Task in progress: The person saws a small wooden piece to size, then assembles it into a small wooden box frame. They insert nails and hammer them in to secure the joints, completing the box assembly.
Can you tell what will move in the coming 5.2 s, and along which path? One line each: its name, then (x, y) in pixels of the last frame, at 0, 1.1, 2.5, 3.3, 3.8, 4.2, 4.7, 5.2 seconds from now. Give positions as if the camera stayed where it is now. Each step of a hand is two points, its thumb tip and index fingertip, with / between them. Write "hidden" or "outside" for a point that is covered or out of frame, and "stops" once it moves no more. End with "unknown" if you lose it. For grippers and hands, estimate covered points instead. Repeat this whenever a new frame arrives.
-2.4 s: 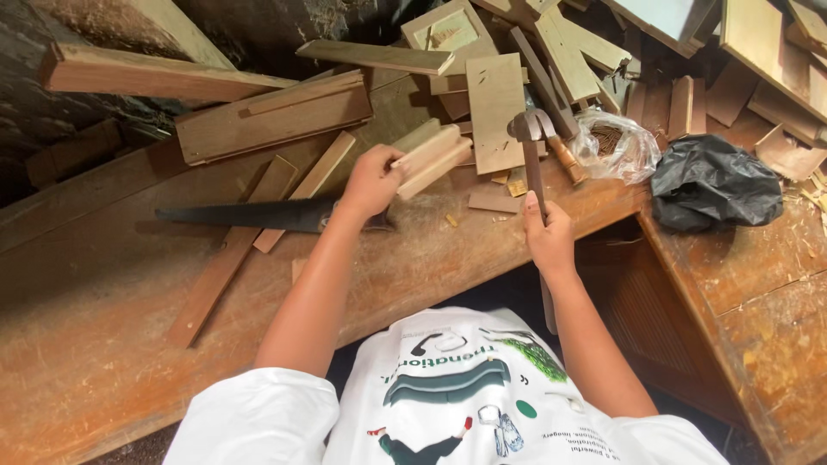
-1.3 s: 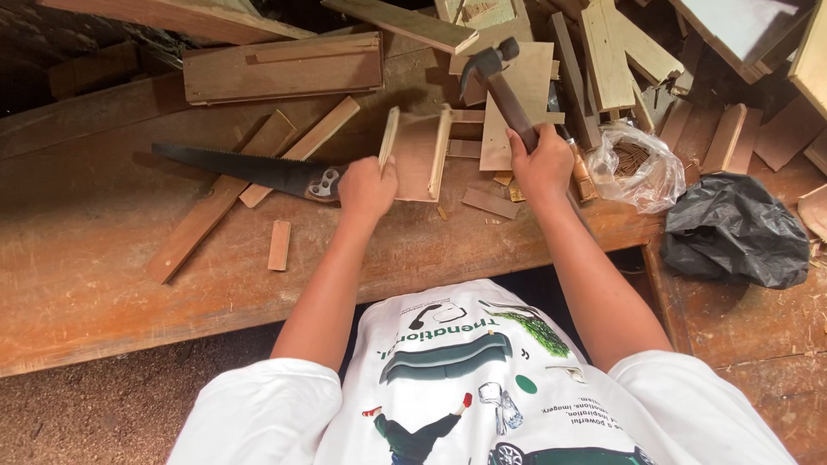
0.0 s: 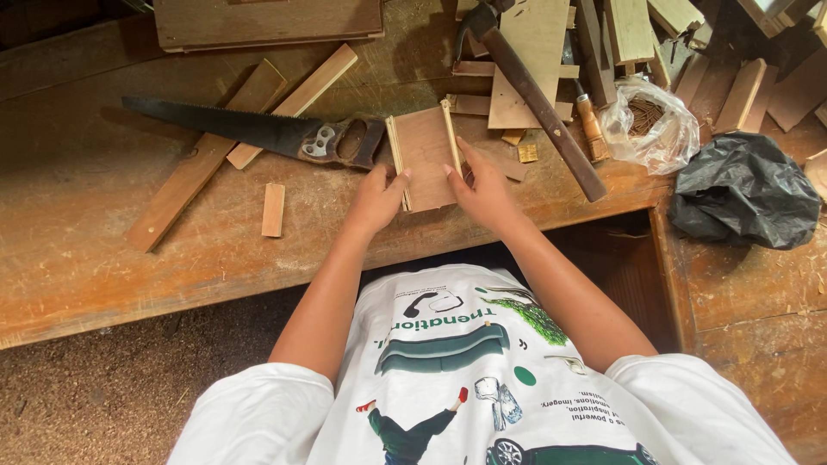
small wooden box frame: (424, 158) (425, 152) (428, 142) (436, 148) (435, 145) stops
left hand: (406, 166)/(394, 175) (403, 159)/(401, 170) (404, 150)/(409, 118) (416, 147)/(405, 148) (423, 151)/(413, 160) (423, 149)/(412, 157) (421, 134)/(412, 141) (409, 115)/(394, 117)
right hand: (447, 169)/(461, 134) (448, 164)/(457, 145) (458, 167)/(454, 143) (445, 161)/(464, 133) (453, 162)/(465, 137) (452, 161)/(465, 136) (451, 160)/(462, 144) (451, 145)/(468, 118)

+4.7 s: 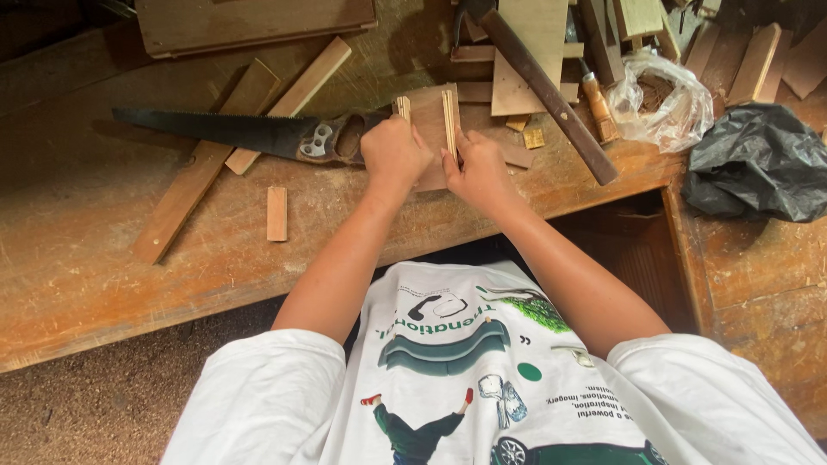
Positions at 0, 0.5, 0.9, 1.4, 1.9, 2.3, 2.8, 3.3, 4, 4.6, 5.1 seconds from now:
small wooden box frame: (428, 136) (425, 134) (430, 132) (435, 131) (422, 133) (423, 135) (427, 119) (423, 130) (421, 149) (421, 147) (446, 132)
left hand: (412, 128)/(403, 137) (397, 111)/(382, 113) (413, 97)/(413, 73) (424, 105)/(423, 73) (411, 135)/(396, 144) (416, 142)/(401, 149) (419, 136)/(404, 141) (355, 151)/(388, 154) (414, 176)/(390, 174) (410, 173)/(394, 169) (416, 164)/(406, 148)
right hand: (444, 154)/(454, 137) (442, 139)/(458, 109) (443, 127)/(451, 96) (447, 125)/(451, 93) (441, 137)/(452, 106) (443, 138)/(451, 110) (450, 134)/(461, 98) (482, 137)/(460, 145) (454, 168)/(462, 142) (456, 166)/(459, 144) (499, 97)/(475, 138)

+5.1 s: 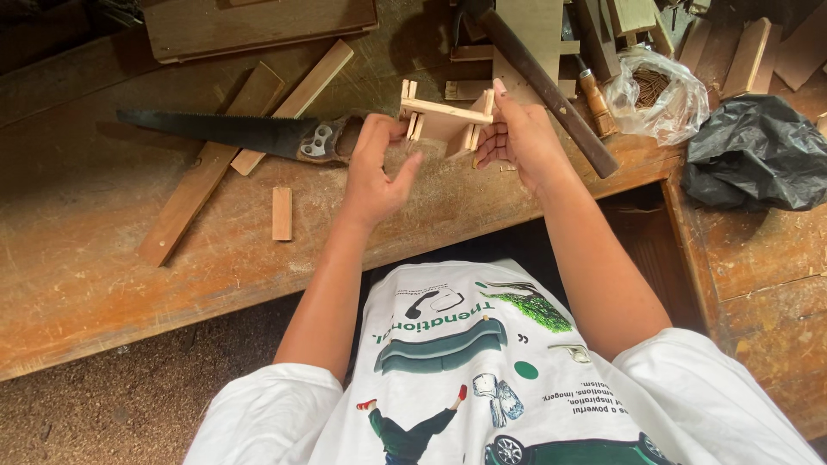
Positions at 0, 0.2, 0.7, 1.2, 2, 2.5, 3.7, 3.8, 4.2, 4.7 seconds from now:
small wooden box frame: (446, 119) (436, 128) (435, 139) (439, 140) (449, 136) (442, 145) (433, 146) stops
left hand: (416, 150)/(405, 135) (422, 138)/(413, 145) (396, 106)/(400, 95) (374, 66)/(411, 97) (431, 51)/(442, 81) (420, 111)/(398, 83) (430, 183)/(397, 138) (429, 182)/(397, 139) (430, 180)/(399, 139) (425, 160)/(394, 143)
right hand: (498, 83)/(475, 126) (483, 96)/(470, 135) (455, 114)/(455, 92) (463, 60)/(445, 89) (456, 53)/(441, 86) (461, 102)/(456, 82) (466, 174)/(460, 115) (467, 173)/(461, 115) (464, 172)/(462, 115) (460, 151)/(472, 116)

